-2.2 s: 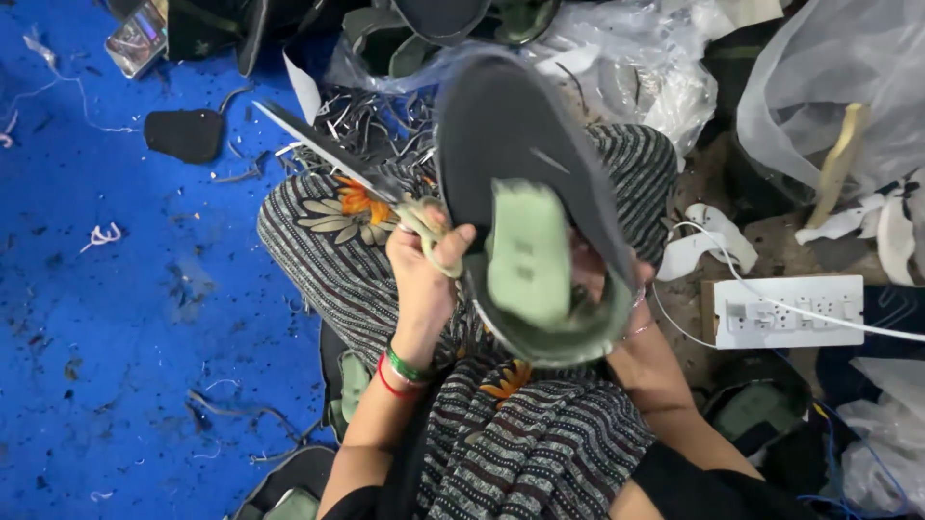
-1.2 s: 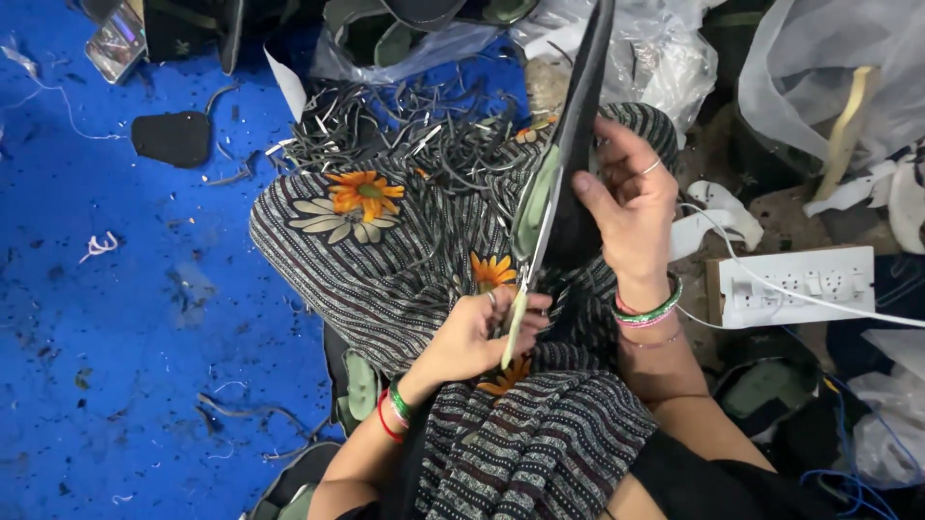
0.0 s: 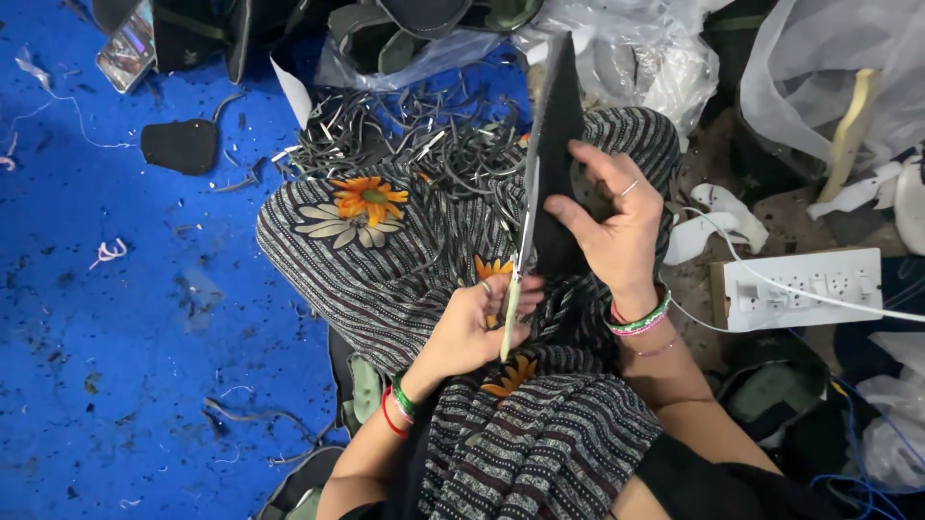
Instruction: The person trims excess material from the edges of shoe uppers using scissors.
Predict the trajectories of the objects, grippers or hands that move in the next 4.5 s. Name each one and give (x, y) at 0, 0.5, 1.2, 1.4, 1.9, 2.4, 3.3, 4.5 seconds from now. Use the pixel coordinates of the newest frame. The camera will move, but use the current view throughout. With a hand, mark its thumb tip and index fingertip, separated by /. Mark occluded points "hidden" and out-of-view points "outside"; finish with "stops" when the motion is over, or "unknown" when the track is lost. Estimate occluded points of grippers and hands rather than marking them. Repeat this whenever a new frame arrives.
scissors with pale handles: (519, 263) (512, 264) (498, 260) (487, 255) (488, 250) (489, 239) (510, 245) (506, 271)
black shoe upper with green tongue: (556, 156) (558, 154) (562, 156) (562, 156) (568, 144) (568, 138) (604, 87) (614, 60)
left hand: (526, 335)/(535, 286) (525, 330)/(534, 293) (508, 327)/(519, 293) (494, 333)/(514, 284) (491, 329)/(512, 292) (497, 305)/(512, 278) (513, 320)/(527, 288) (528, 339)/(540, 321)
right hand: (547, 202)/(575, 148) (539, 205)/(568, 150) (545, 215)/(575, 150) (541, 224)/(564, 160) (552, 199)/(565, 154) (545, 184)/(554, 139) (577, 150)/(619, 72) (591, 104)/(640, 73)

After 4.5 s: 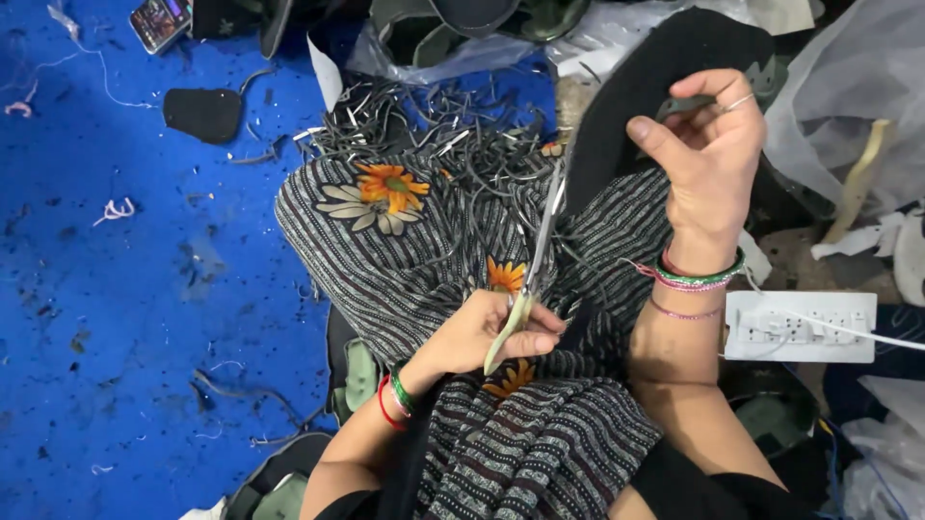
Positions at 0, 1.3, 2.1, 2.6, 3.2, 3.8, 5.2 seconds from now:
scissors with pale handles: (530, 277) (529, 272) (525, 290) (481, 227) (485, 261) (513, 289) (484, 251)
black shoe upper with green tongue: (658, 90) (644, 106) (668, 105) (610, 107) (620, 105) (628, 117) (628, 120)
left hand: (547, 344)/(558, 329) (541, 337)/(544, 339) (528, 358)/(544, 356) (519, 269)/(534, 264) (501, 309)/(509, 307) (514, 344)/(520, 335) (517, 302)/(521, 306)
right hand: (632, 127)/(680, 103) (609, 167)/(647, 140) (617, 168)/(656, 146) (595, 183)/(626, 175) (613, 181)/(643, 177) (592, 192)/(622, 187) (576, 204)/(599, 211)

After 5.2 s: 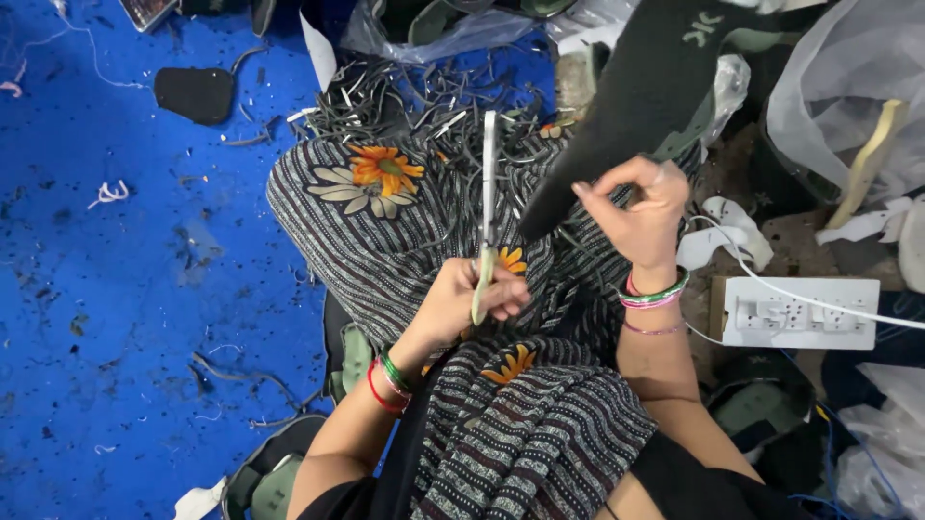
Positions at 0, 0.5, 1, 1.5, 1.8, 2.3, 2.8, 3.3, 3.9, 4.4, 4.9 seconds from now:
scissors with pale handles: (487, 235) (433, 174) (427, 148) (396, 166) (395, 135) (405, 130) (384, 140) (421, 157) (521, 260) (538, 279) (533, 282)
black shoe upper with green tongue: (643, 101) (536, 142) (562, 163) hidden hidden hidden hidden hidden hidden hidden hidden
black shoe upper with green tongue and white edge: outside outside outside outside outside outside (532, 82) (590, 118) (797, 69) (770, 86) (779, 84)
bunch of black and green shoe uppers on a plastic bag: (426, 22) (426, 22) (426, 22) (426, 22) (426, 22) (426, 3) (551, 65) stops
left hand: (519, 289)/(523, 292) (489, 210)/(484, 209) (455, 187)/(440, 179) (433, 164)/(409, 139) (439, 161)/(418, 143) (453, 161)/(425, 133) (466, 175)/(435, 175) (488, 206)/(481, 198) (542, 315)/(554, 313) (563, 321)/(568, 305) (548, 336)/(559, 325)
right hand: (584, 189)/(609, 197) (643, 145)/(597, 123) (586, 122)/(566, 86) unknown

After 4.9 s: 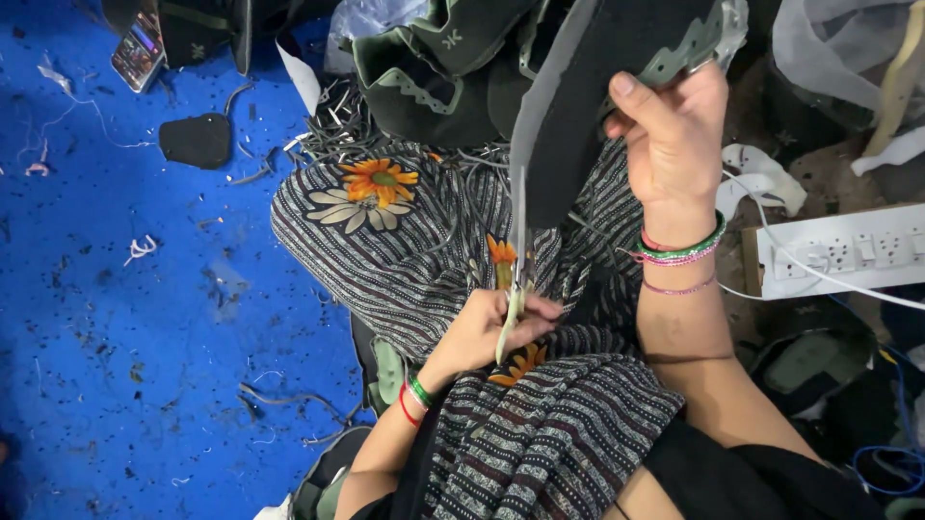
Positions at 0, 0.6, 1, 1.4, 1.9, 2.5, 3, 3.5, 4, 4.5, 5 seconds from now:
scissors with pale handles: (517, 274) (519, 281) (515, 284) (510, 280) (513, 276) (514, 255) stops
black shoe upper with green tongue and white edge: (600, 79) (604, 87) (590, 104) (574, 119) (548, 120) (571, 96) (553, 105) (566, 97) (562, 104) (559, 106) (543, 121)
left hand: (539, 327)/(551, 313) (539, 337)/(554, 326) (534, 339)/(551, 329) (532, 329)/(547, 323) (520, 328)/(537, 306) (511, 317)/(506, 296) (512, 316)/(506, 292) (512, 312)/(495, 294) (507, 302)/(510, 287) (515, 308)/(522, 283) (514, 311)/(518, 285)
right hand: (622, 78)/(641, 53) (616, 90)/(637, 63) (591, 126)/(601, 85) (572, 148)/(579, 105) (577, 155)/(575, 101) (597, 121)/(592, 80) (593, 128)/(592, 80) (601, 127)/(605, 79) (600, 134)/(602, 85) (596, 148)/(601, 94) (577, 172)/(581, 126)

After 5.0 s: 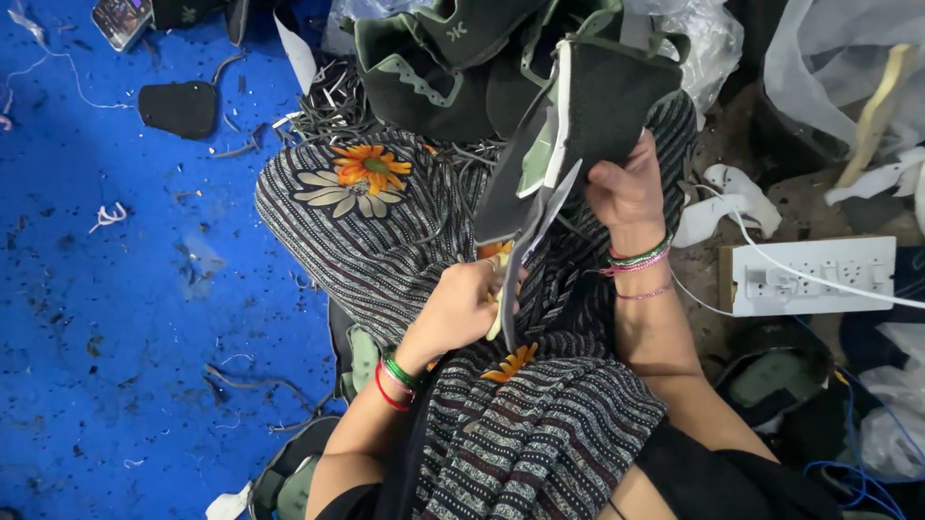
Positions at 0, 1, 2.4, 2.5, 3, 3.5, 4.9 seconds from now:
scissors with pale handles: (522, 248) (521, 234) (520, 221) (520, 218) (520, 217) (521, 214) (522, 223)
left hand: (513, 308)/(518, 282) (495, 300)/(496, 250) (508, 284)/(503, 242) (510, 287)/(507, 232) (509, 279)/(510, 237) (507, 280)/(501, 247) (507, 281)/(517, 263)
right hand: (591, 174)/(599, 129) (602, 172)/(604, 101) (576, 182)/(592, 105) (578, 182)/(592, 109) (570, 189)/(583, 117) (562, 196)/(570, 123) (571, 193)/(580, 124)

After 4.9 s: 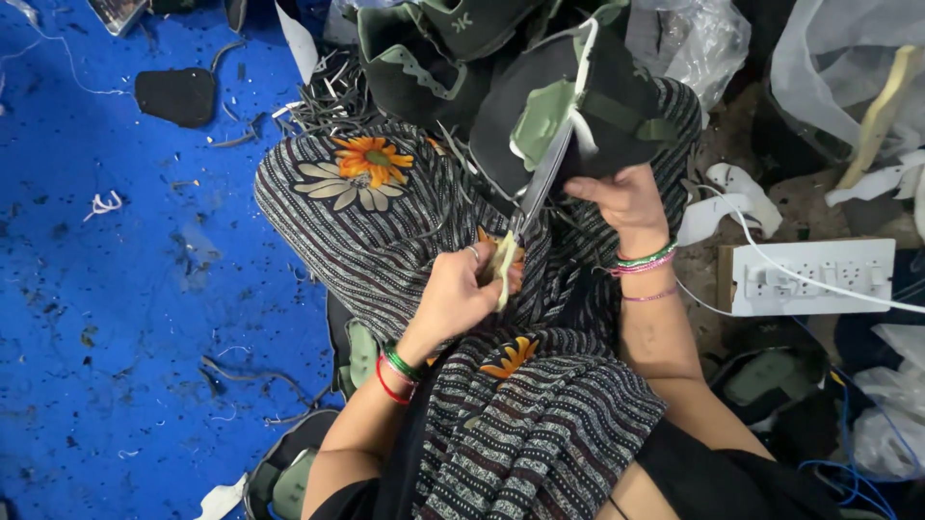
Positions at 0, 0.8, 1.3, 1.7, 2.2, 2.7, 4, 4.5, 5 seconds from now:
scissors with pale handles: (519, 220) (510, 226) (512, 213) (480, 211) (518, 232) (504, 227) (519, 237) (518, 227) (510, 248)
black shoe upper with green tongue and white edge: (571, 116) (559, 126) (544, 107) (572, 97) (539, 114) (570, 99) (559, 103) (558, 92) (553, 105)
left hand: (503, 278)/(512, 260) (490, 284)/(506, 260) (496, 273)/(498, 253) (488, 269)/(491, 244) (486, 290)/(494, 259) (481, 280)/(485, 243) (496, 286)/(501, 263) (502, 285)/(514, 268) (485, 306)/(492, 283)
right hand: (568, 190)/(579, 120) (589, 189)/(584, 129) (601, 154)/(586, 99) (655, 117)/(629, 79) (644, 134)/(615, 102) (663, 129)/(639, 86) (644, 133)/(619, 89) (623, 143)/(610, 91) (618, 171)/(606, 143)

